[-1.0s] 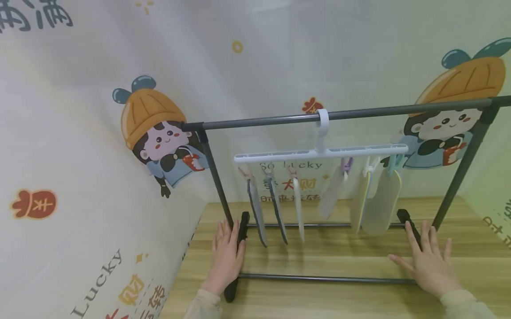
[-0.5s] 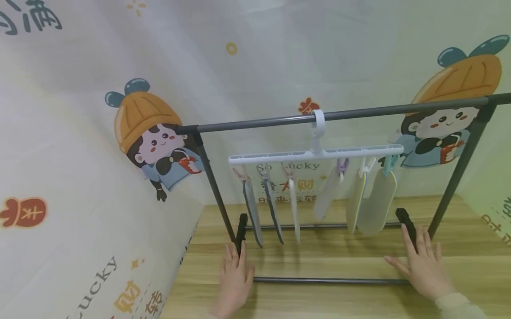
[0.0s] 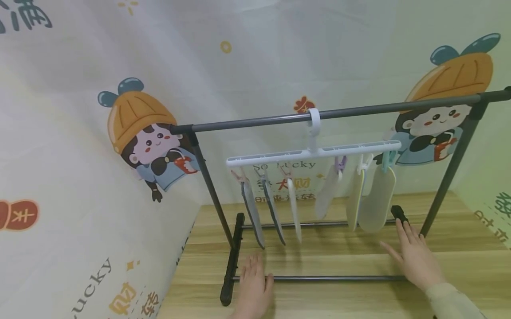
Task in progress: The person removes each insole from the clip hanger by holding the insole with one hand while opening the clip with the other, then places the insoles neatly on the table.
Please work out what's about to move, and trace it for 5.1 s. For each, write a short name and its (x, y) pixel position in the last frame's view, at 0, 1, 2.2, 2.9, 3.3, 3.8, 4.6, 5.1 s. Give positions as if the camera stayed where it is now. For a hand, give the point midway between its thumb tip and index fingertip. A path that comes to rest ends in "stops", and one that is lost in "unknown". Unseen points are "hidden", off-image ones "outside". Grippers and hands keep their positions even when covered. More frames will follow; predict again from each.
beige insole with yellow edge: (377, 200) (377, 200) (381, 193) (384, 197) (387, 201) (387, 207) (387, 234) (386, 238)
left hand: (260, 256) (321, 232) (366, 198) (371, 194) (373, 191) (374, 186) (383, 184) (384, 190)
right hand: (373, 225) (368, 209) (364, 211) (367, 219) (369, 222) (369, 225) (369, 235) (368, 241)

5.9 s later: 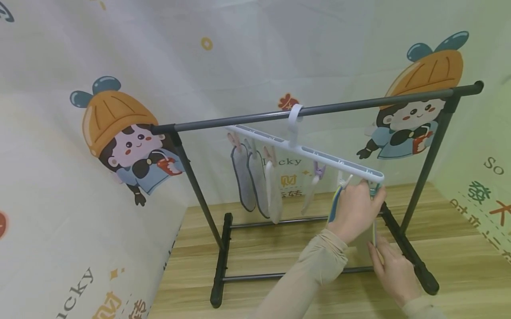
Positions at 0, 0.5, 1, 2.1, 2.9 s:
beige insole with yellow edge: (366, 237) (370, 243) (375, 252) (382, 253) (399, 248)
white clip hanger: (293, 148) (293, 148) (293, 148) (308, 152) (308, 152)
left hand: (362, 191) (363, 191) (367, 191) (367, 202) (308, 211)
right hand: (355, 232) (361, 241) (366, 248) (374, 249) (393, 252)

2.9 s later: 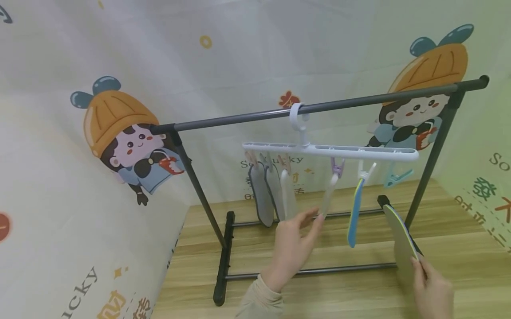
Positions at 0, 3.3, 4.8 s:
beige insole with yellow edge: (402, 246) hidden (466, 283)
left hand: (310, 209) (276, 224) (300, 208)

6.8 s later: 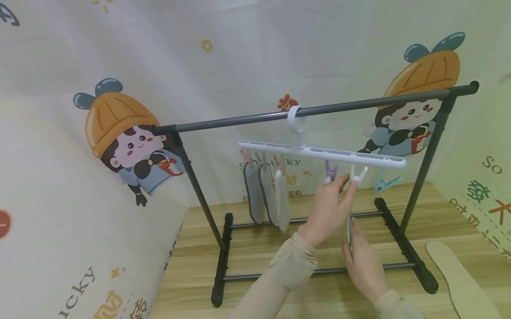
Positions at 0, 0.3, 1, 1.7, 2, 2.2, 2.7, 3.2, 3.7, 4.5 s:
beige insole with blue underside: (350, 222) (351, 221) (350, 219) (352, 225) (355, 230) (359, 234) (374, 241) (375, 240) (374, 240) (418, 243)
white clip hanger: (304, 152) (304, 152) (299, 152) (295, 150) (294, 150) (293, 150) (293, 150) (311, 150) stops
left hand: (341, 176) (348, 175) (351, 167) (344, 164) (343, 164) (342, 164) (342, 166) (350, 189) (344, 202) (325, 205)
right hand: (335, 223) (337, 225) (340, 228) (343, 229) (346, 235) (351, 242) (365, 249) (367, 249) (367, 249) (420, 259)

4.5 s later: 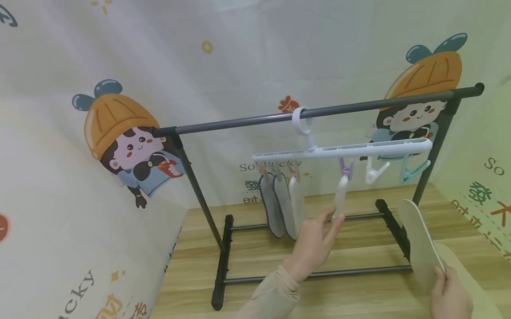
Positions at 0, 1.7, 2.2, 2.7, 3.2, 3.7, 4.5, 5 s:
beige insole with blue underside: (421, 245) hidden hidden (461, 283) stops
left hand: (327, 207) (303, 210) (303, 211) (303, 210) (302, 207) (302, 206) (302, 204) (309, 199)

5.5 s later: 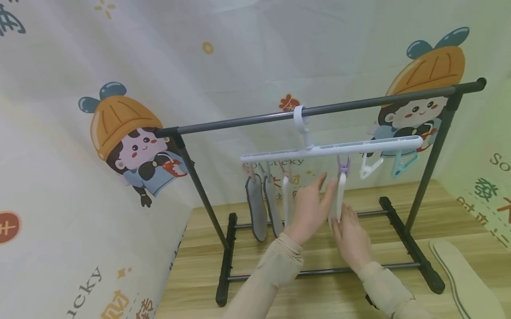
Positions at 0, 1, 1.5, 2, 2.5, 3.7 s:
white insole: (338, 198) (338, 208) (336, 211) (334, 217) (338, 223) (360, 223)
left hand: (320, 174) (334, 164) (331, 166) stops
right hand: (325, 206) (330, 210) (328, 211) (328, 214) (332, 219) (363, 236)

